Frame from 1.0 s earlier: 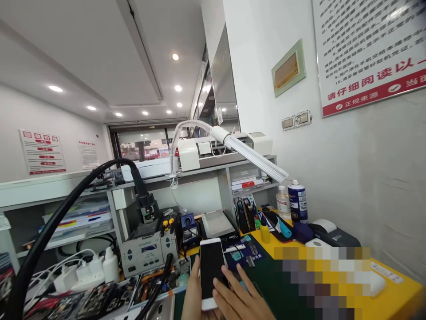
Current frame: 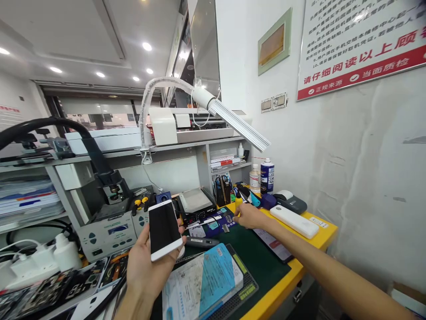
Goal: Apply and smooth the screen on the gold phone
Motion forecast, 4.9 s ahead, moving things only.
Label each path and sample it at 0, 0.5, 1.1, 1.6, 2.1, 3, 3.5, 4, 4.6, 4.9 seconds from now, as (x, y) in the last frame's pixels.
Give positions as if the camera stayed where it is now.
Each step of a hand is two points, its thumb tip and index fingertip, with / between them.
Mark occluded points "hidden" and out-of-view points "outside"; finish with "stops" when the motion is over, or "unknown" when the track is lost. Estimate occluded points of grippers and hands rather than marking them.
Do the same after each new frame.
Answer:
gold phone with white front: (164, 229) (140, 229) (142, 229) (148, 231) (149, 231) (177, 235) (154, 234) (161, 231) (173, 239) (180, 247)
small white wipe: (210, 231) (210, 231) (169, 234) (138, 237) (106, 267) (140, 257) (161, 250) (133, 264) (177, 186) (146, 214)
left hand: (154, 225)/(171, 214) (126, 227)/(146, 212) (130, 226)/(149, 217) (138, 225)/(153, 219) (144, 222)/(161, 217) (185, 226)/(183, 226) (159, 224)/(167, 232) (155, 222)/(171, 220) (178, 230)/(187, 228) (189, 240)/(197, 239)
right hand: (231, 217)/(231, 213) (204, 240)/(205, 235) (172, 242)/(173, 233) (168, 234)/(163, 236) (145, 263)/(138, 266) (184, 225)/(185, 230) (169, 228)/(167, 233) (155, 238)/(152, 244) (178, 185)/(181, 183) (172, 211)/(172, 217)

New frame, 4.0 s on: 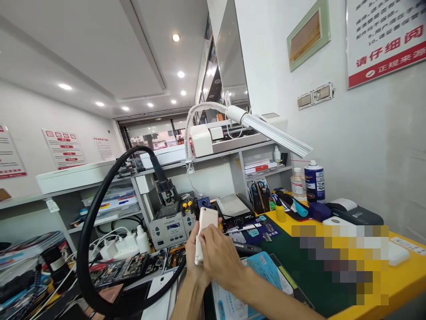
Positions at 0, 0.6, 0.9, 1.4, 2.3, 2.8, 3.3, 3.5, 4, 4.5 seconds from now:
gold phone with white front: (207, 231) (218, 239) (224, 247) (226, 250) (220, 246) (212, 240) (207, 236) stops
small white wipe: (198, 249) (221, 193) (210, 214) (213, 222) (228, 209) (219, 221) (239, 262) (240, 267) (232, 275) (224, 284)
left hand: (201, 223)/(214, 222) (221, 232)/(229, 231) (232, 241)/(239, 242) (235, 245)/(244, 246) (220, 228)/(233, 236) (208, 220)/(216, 220) (202, 219)/(210, 215) (203, 220)/(212, 216) (196, 222)/(211, 220) (202, 225)/(211, 224)
right hand: (203, 237)/(201, 242) (218, 192)/(219, 190) (216, 214)/(216, 219) (216, 220)/(211, 222) (231, 216)/(222, 214) (220, 230)/(213, 228) (220, 256)/(214, 259) (223, 255)/(216, 256) (212, 261)/(205, 261) (208, 268)/(198, 266)

